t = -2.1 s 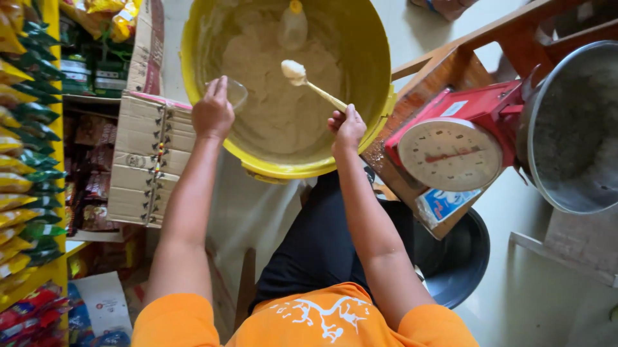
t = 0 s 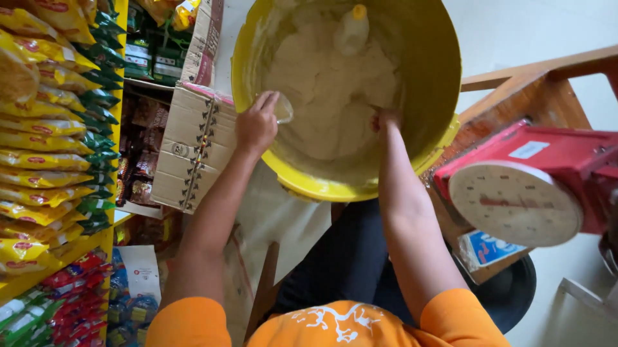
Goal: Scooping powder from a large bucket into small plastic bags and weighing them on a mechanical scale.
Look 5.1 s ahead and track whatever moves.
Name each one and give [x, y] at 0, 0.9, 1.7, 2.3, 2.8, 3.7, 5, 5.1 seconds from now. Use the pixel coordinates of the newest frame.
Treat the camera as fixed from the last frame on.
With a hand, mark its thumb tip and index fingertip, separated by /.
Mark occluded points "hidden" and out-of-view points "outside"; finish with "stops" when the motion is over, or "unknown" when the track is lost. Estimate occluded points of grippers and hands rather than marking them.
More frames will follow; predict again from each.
gold metal spoon: [372, 106] [371, 95] [371, 131] [353, 153] [351, 156] [341, 183] [363, 95] [363, 94]
small clear plastic bag: [282, 108] [283, 106] [301, 114] [323, 133] [325, 139] [280, 115] stops
left hand: [269, 114]/[277, 94] [269, 107]/[279, 87] [288, 111]/[296, 86] [313, 135]/[322, 108] [309, 139]/[323, 117] [264, 126]/[274, 107] [271, 120]/[278, 106] [269, 119]/[276, 105]
right hand: [375, 106]/[373, 112] [383, 112]/[377, 114] [407, 155]/[402, 155] [374, 166]/[367, 164] [362, 168]/[362, 167] [358, 185]/[360, 185] [387, 101]/[382, 103] [394, 95]/[388, 100]

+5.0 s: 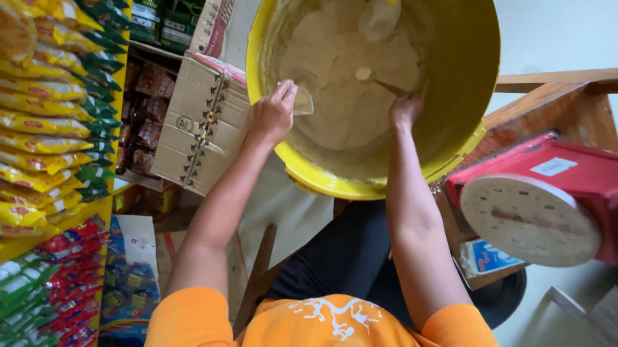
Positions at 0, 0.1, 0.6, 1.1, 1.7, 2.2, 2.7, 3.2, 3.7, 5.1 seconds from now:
gold metal spoon: [383, 84] [385, 83] [340, 114] [316, 127] [396, 103] [377, 97] [391, 84] [337, 114] [314, 119] [387, 96]
right hand: [409, 93]/[403, 95] [419, 88]/[411, 92] [381, 112]/[373, 129] [341, 139]/[338, 136] [397, 115]/[399, 120] [381, 108]/[376, 111] [426, 90]/[416, 97] [388, 109]/[376, 130] [332, 128]/[331, 126] [395, 105]/[388, 107]

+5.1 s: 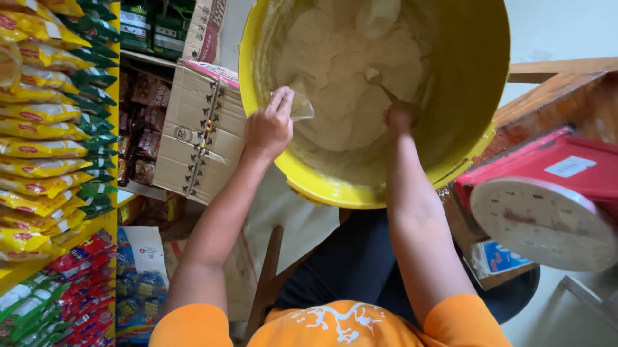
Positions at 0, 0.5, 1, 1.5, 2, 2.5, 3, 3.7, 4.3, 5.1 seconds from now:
gold metal spoon: [386, 91] [370, 110] [311, 133] [386, 102] [380, 100] [380, 93] [368, 103] [306, 134] [350, 175] [391, 137]
small clear plastic bag: [301, 104] [296, 101] [295, 104] [295, 105] [295, 107] [295, 102] [293, 101] [294, 102] [291, 102] [336, 125]
left hand: [282, 114]/[292, 90] [281, 107]/[287, 86] [278, 110]/[286, 90] [279, 107]/[285, 89] [278, 115]/[286, 93] [279, 111]/[287, 89] [278, 109]/[287, 85] [274, 108]/[282, 89] [271, 111]/[286, 91] [315, 120]/[331, 108]
right hand: [395, 99]/[388, 101] [403, 127]/[399, 133] [333, 146]/[330, 147] [416, 116]/[412, 115] [385, 116]/[386, 111] [385, 115]/[385, 112] [404, 116]/[400, 121] [328, 149]/[321, 144] [367, 176]/[367, 180] [379, 188]/[380, 166]

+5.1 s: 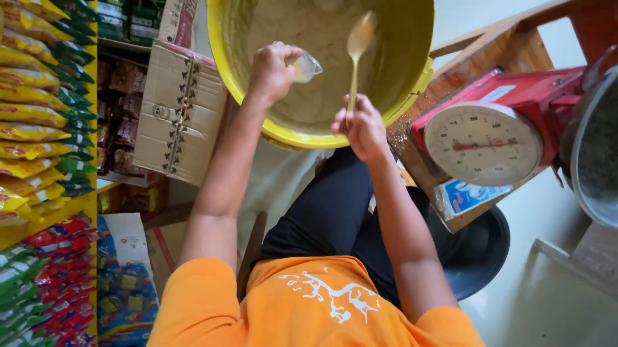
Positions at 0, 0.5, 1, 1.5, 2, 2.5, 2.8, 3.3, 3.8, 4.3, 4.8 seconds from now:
gold metal spoon: [354, 69] [324, 42] [362, 41] [355, 78] [332, 83] [320, 106] [318, 97] [348, 78] [317, 82] [351, 61] [324, 84]
small clear plastic bag: [306, 67] [312, 76] [332, 73] [303, 80] [296, 72] [297, 72] [294, 70] [296, 75] [305, 81] [281, 85] [281, 78]
left hand: [287, 64]/[301, 52] [297, 68]/[310, 59] [318, 68]/[330, 59] [287, 79]/[297, 72] [281, 78]/[289, 63] [281, 77]/[289, 63] [280, 77]/[287, 58] [281, 82]/[289, 62] [291, 89]/[299, 65] [267, 96]/[274, 72] [266, 91]/[274, 67]
right hand: [349, 119]/[348, 100] [324, 63]/[336, 78] [346, 60]/[352, 75] [361, 82]/[361, 86] [338, 85]/[339, 87] [327, 98]/[329, 103] [333, 83]/[330, 81] [383, 70]/[378, 73] [331, 85]/[328, 87] [375, 67]/[370, 63] [331, 79]/[329, 78]

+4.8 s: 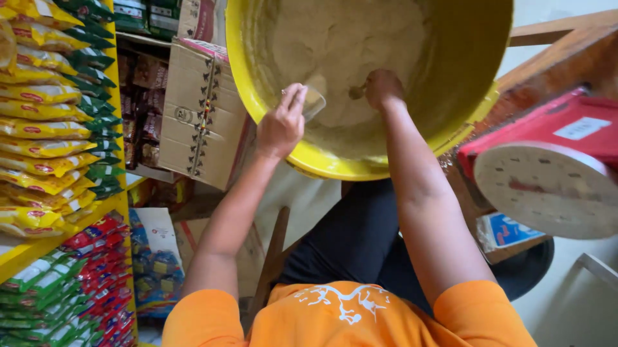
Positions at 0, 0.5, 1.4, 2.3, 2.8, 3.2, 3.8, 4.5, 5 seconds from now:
gold metal spoon: [360, 90] [348, 109] [372, 117] [329, 128] [372, 79] [398, 49] [408, 57] [367, 124] [369, 105]
right hand: [369, 85]/[367, 83] [357, 101]/[356, 103] [413, 109]/[407, 105] [344, 132]/[340, 127] [397, 124]/[398, 128] [408, 73]/[406, 70] [406, 72]/[405, 74] [390, 111]/[387, 113] [416, 94]/[406, 107]

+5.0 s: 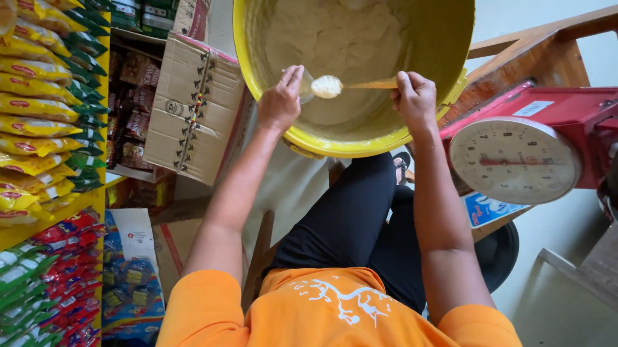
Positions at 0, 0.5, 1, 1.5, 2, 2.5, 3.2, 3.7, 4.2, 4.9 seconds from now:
gold metal spoon: [359, 86] [320, 88] [328, 97] [367, 78] [350, 97] [342, 108] [350, 88] [324, 95] [364, 70] [326, 108]
right hand: [400, 74]/[392, 87] [335, 86]/[336, 89] [337, 98]/[339, 103] [379, 73]/[384, 83] [355, 99]/[359, 102] [366, 100]/[358, 101] [387, 83]/[383, 93] [338, 103]/[333, 101] [393, 67]/[388, 71] [335, 101]/[334, 103]

